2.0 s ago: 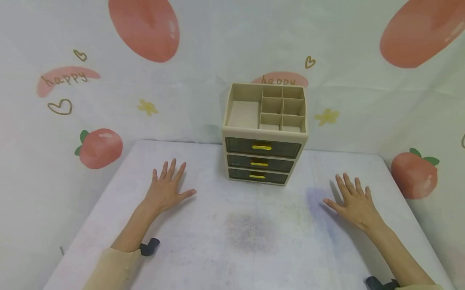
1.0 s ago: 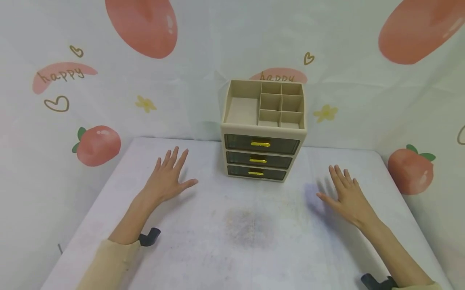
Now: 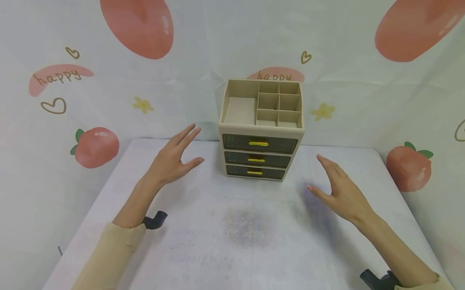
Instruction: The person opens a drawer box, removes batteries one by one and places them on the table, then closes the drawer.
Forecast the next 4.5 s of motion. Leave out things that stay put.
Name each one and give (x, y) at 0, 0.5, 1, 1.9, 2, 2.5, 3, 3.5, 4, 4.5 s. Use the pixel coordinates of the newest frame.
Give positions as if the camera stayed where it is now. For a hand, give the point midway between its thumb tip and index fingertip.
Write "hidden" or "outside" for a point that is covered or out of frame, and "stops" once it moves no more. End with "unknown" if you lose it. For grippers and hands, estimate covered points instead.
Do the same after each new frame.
left hand: (198, 145) (205, 131) (214, 122) (222, 109) (222, 108) (225, 104) stops
right hand: (312, 173) (300, 168) (292, 164) (273, 155) (272, 154) (264, 150) (257, 147) stops

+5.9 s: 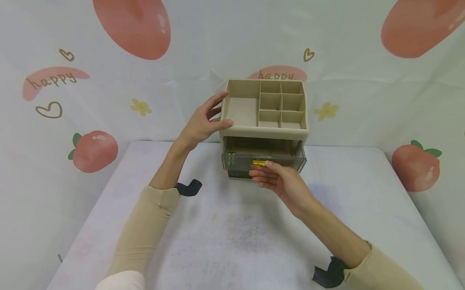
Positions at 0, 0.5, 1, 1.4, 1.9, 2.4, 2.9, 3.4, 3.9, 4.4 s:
translucent gray drawer with gold handle: (262, 158) (263, 163) (264, 168) (263, 170) (263, 171) stops
right hand: (257, 166) (258, 175) (258, 182) (258, 187) (257, 193) (256, 196) (253, 207) (252, 210) (253, 204) (257, 189)

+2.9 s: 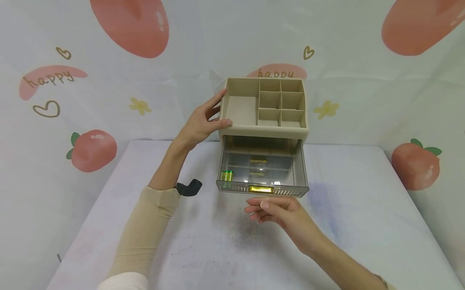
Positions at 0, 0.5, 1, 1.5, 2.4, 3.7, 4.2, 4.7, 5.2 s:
right hand: (253, 206) (251, 209) (253, 204) (256, 189) (250, 162) (233, 171) (231, 176) stops

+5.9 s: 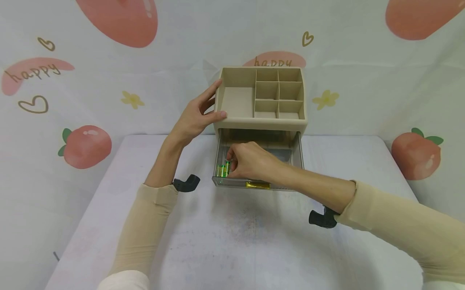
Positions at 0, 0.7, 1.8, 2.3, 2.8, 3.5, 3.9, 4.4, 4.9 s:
green and yellow battery: (227, 169) (228, 166) (239, 156) (248, 150) (258, 148) (286, 146) (298, 149) (313, 149) (323, 151)
right hand: (226, 170) (226, 170) (236, 157) (246, 154) (257, 153) (283, 149) (297, 152) (312, 152) (323, 154)

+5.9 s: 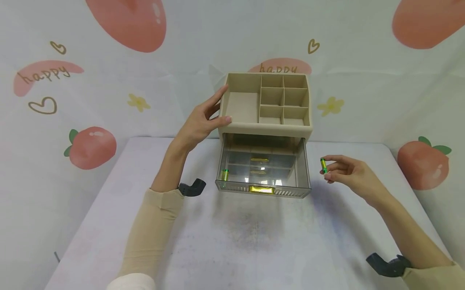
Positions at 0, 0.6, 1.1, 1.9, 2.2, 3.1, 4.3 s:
green and yellow battery: (324, 166) (318, 172) (315, 177) (311, 182) hidden hidden hidden
right hand: (324, 168) (319, 175) (314, 178) (311, 183) (311, 184) (312, 184) (320, 169)

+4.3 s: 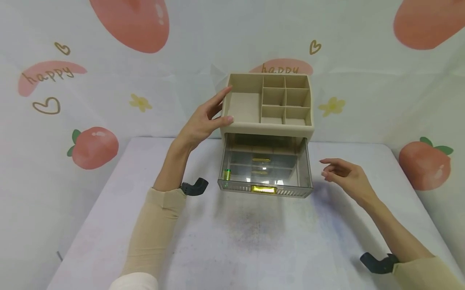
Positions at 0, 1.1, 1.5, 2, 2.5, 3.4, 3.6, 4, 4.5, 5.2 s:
right hand: (322, 169) (330, 155) (323, 152) (305, 153) (286, 156) (256, 160) (249, 161) (240, 166) (232, 173) (230, 174)

